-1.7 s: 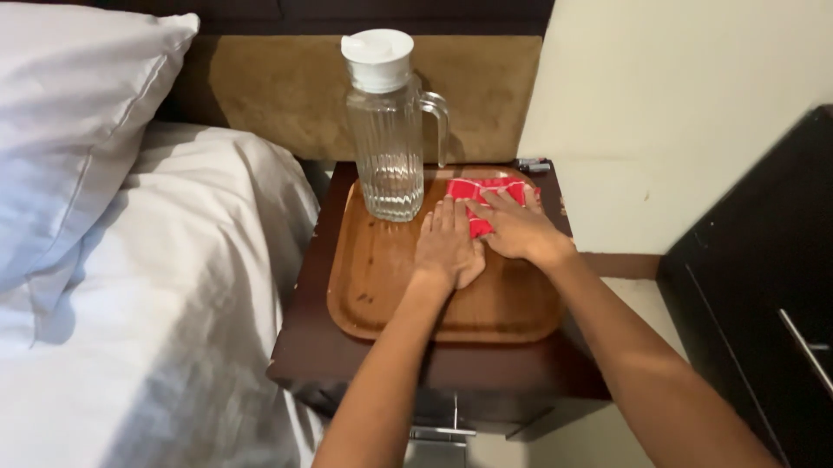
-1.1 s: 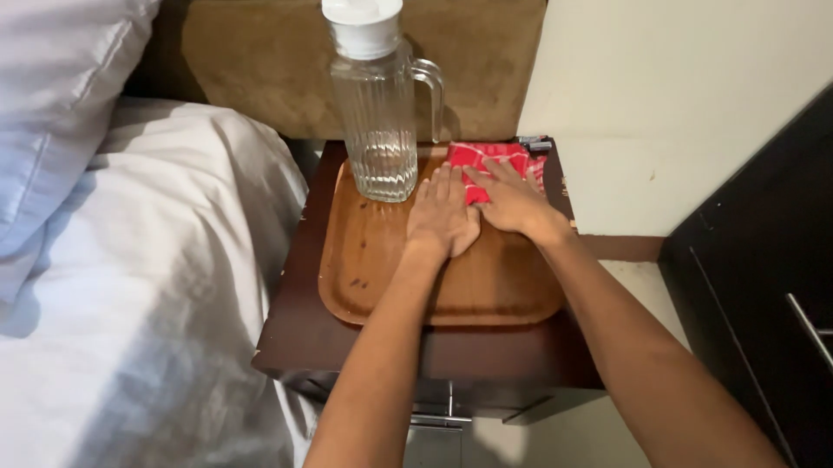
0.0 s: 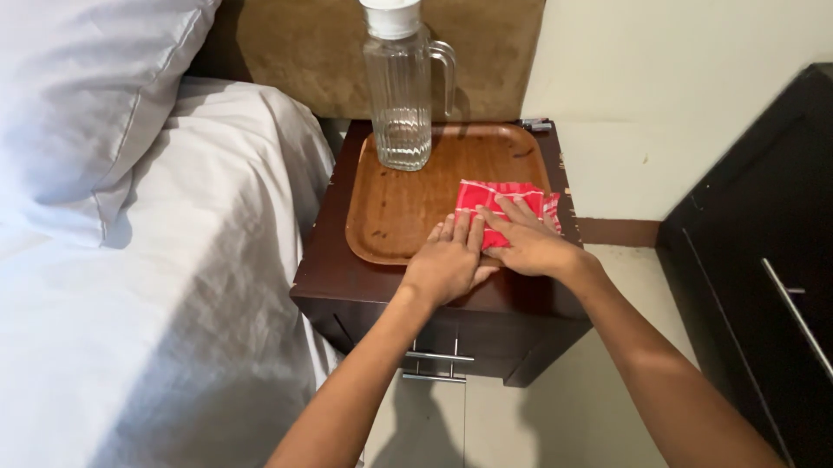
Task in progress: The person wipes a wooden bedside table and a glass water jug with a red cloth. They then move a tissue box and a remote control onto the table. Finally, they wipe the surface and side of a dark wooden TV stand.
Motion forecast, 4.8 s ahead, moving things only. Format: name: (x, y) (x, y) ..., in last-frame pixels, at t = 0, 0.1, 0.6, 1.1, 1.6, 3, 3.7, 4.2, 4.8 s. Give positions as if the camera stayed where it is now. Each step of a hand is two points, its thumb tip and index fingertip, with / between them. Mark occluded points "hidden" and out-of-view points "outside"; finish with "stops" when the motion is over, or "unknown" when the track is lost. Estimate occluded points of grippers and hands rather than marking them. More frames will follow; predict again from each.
red checked cloth: (502, 212) (501, 215) (501, 242) (500, 233) (466, 214) (356, 217) (345, 224) (405, 233) (533, 257)
left hand: (492, 269)/(475, 215) (483, 271)/(473, 220) (464, 281)/(467, 251) (471, 275)/(469, 242) (439, 245)/(433, 217) (338, 242)/(326, 232) (333, 242)/(318, 235) (403, 260)/(381, 229) (532, 286)/(513, 246)
right hand: (483, 254)/(480, 207) (483, 255)/(479, 212) (483, 287)/(475, 241) (492, 277)/(475, 232) (455, 257)/(441, 211) (353, 252)/(329, 220) (360, 271)/(344, 243) (420, 293)/(404, 258) (549, 316)/(524, 271)

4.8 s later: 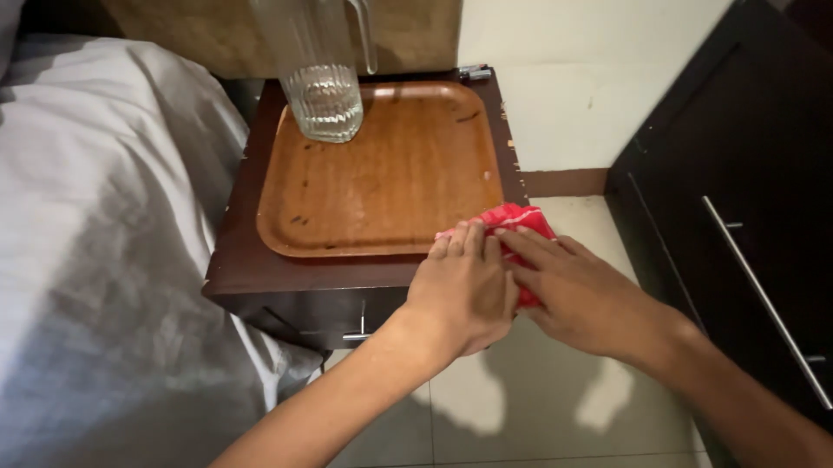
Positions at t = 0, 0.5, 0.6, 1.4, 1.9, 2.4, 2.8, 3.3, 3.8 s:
red checked cloth: (505, 247) (501, 195) (470, 198) (438, 183) (431, 157) (434, 158) (441, 189) (427, 143) (384, 128)
ribbed glass water jug with white lid: (310, 44) (310, 44) (310, 44) (310, 44) (310, 44) (310, 44) (310, 44) (310, 44) (299, 125)
left hand: (506, 280)/(482, 235) (499, 254)/(479, 181) (469, 252)/(452, 186) (430, 219)/(409, 182) (424, 189)/(405, 158) (420, 189)/(406, 157) (425, 209)/(399, 163) (421, 148)/(368, 109) (374, 135)/(359, 106)
right hand: (527, 312)/(497, 263) (520, 238)/(504, 183) (494, 239)/(475, 189) (433, 226)/(422, 182) (432, 193)/(417, 156) (433, 195)/(422, 155) (434, 220)/(427, 183) (431, 143)/(425, 117) (378, 146)/(368, 131)

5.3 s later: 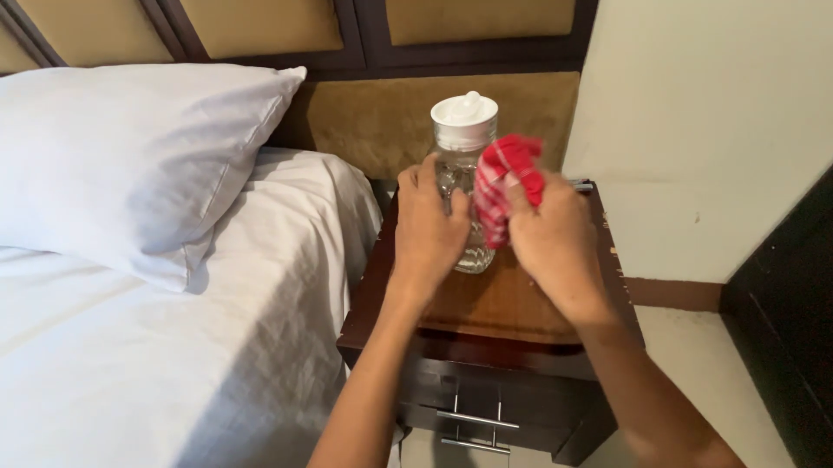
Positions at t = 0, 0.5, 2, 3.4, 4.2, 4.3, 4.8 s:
red checked cloth: (505, 185) (498, 184) (476, 225) (474, 192) (481, 196) stops
ribbed glass water jug with white lid: (466, 187) (464, 190) (433, 190) (451, 211) (450, 209) (452, 209) (458, 211)
left hand: (458, 192)/(431, 152) (463, 216)/(439, 148) (402, 205)/(388, 153) (436, 200)/(393, 141) (449, 171)/(385, 139) (450, 173)/(386, 141) (464, 172)/(400, 144)
right hand: (511, 178)/(516, 176) (482, 226)/(493, 168) (469, 268)/(474, 210) (465, 224)/(477, 159) (472, 225)/(484, 171) stops

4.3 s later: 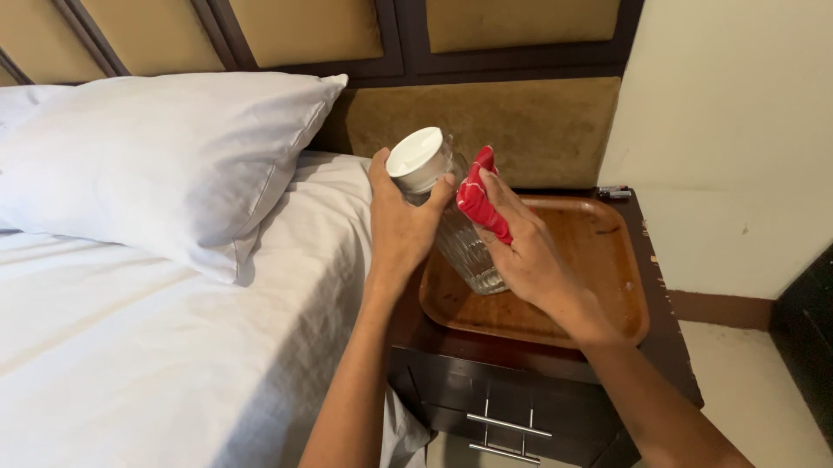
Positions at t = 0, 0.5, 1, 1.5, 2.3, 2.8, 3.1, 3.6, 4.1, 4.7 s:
red checked cloth: (483, 198) (487, 199) (485, 219) (493, 195) (489, 200) (486, 193) (484, 199) (498, 212) stops
ribbed glass water jug with white lid: (453, 213) (459, 215) (440, 214) (460, 222) (461, 228) (460, 219) (462, 226) stops
left hand: (448, 177)/(383, 148) (462, 175)/(397, 149) (429, 161)/(373, 155) (454, 182)/(413, 144) (465, 180)/(412, 147) (457, 193)/(416, 139) (451, 195)/(411, 140) (450, 199)/(415, 147) (446, 185)/(383, 157) (453, 195)/(414, 142)
right hand: (476, 224)/(487, 168) (477, 226)/(484, 172) (474, 255)/(478, 194) (483, 218)/(495, 166) (482, 227)/(492, 167) (475, 214)/(486, 161) (472, 218)/(480, 166) (477, 226)/(487, 182) (478, 214)/(485, 182) (479, 205)/(480, 176)

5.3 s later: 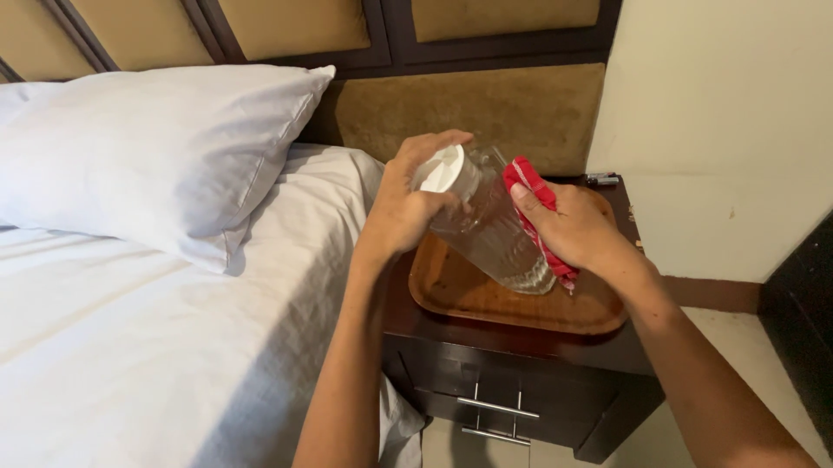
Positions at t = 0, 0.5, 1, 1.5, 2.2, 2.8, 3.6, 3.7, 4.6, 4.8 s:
red checked cloth: (538, 213) (536, 224) (535, 220) (542, 225) (559, 224) (525, 156) (535, 165) (542, 172) (534, 184) (537, 179)
ribbed glass water jug with white lid: (487, 225) (488, 229) (495, 231) (495, 232) (505, 228) (505, 223) (498, 223) (499, 225) (492, 215) (495, 215)
left hand: (453, 209)/(464, 142) (454, 160)/(432, 132) (472, 158)/(442, 144) (469, 156)/(438, 141) (488, 159)/(451, 136) (487, 156)/(452, 130) (469, 157)/(434, 136) (468, 159)/(434, 138) (478, 147)/(443, 135) (489, 151)/(442, 132)
right hand: (517, 189)/(539, 225) (507, 199)/(525, 227) (509, 198)/(524, 223) (523, 205)/(517, 221) (542, 192)/(561, 242) (505, 197)/(514, 136) (530, 173)/(530, 150) (535, 182)/(537, 167) (502, 216)/(528, 167) (508, 208)/(534, 160)

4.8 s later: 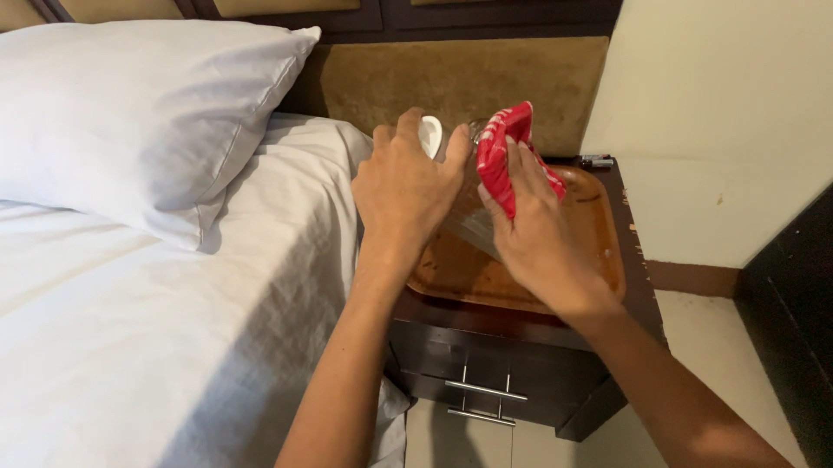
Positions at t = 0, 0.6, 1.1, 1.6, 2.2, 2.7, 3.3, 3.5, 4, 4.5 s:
red checked cloth: (513, 159) (521, 171) (494, 153) (518, 194) (483, 151) (479, 155) (485, 176) (482, 169) (466, 162) (471, 154)
ribbed glass water jug with white lid: (471, 198) (476, 192) (468, 189) (464, 184) (447, 183) (437, 179) (440, 184) (442, 185) (429, 190) (436, 191)
left hand: (463, 131)/(413, 112) (467, 147)/(410, 107) (464, 156)/(411, 102) (464, 169)/(413, 98) (467, 163)/(395, 101) (464, 147)/(380, 111) (445, 175)/(372, 119) (451, 178)/(382, 120) (440, 170)/(379, 132) (447, 158)/(378, 137)
right hand: (484, 190)/(509, 139) (510, 182)/(512, 187) (483, 171)/(480, 144) (508, 187)/(511, 211) (475, 173)/(474, 150) (465, 187)/(467, 148) (476, 194)/(480, 175) (470, 188)/(474, 160) (452, 189)/(464, 147) (456, 184)/(458, 136)

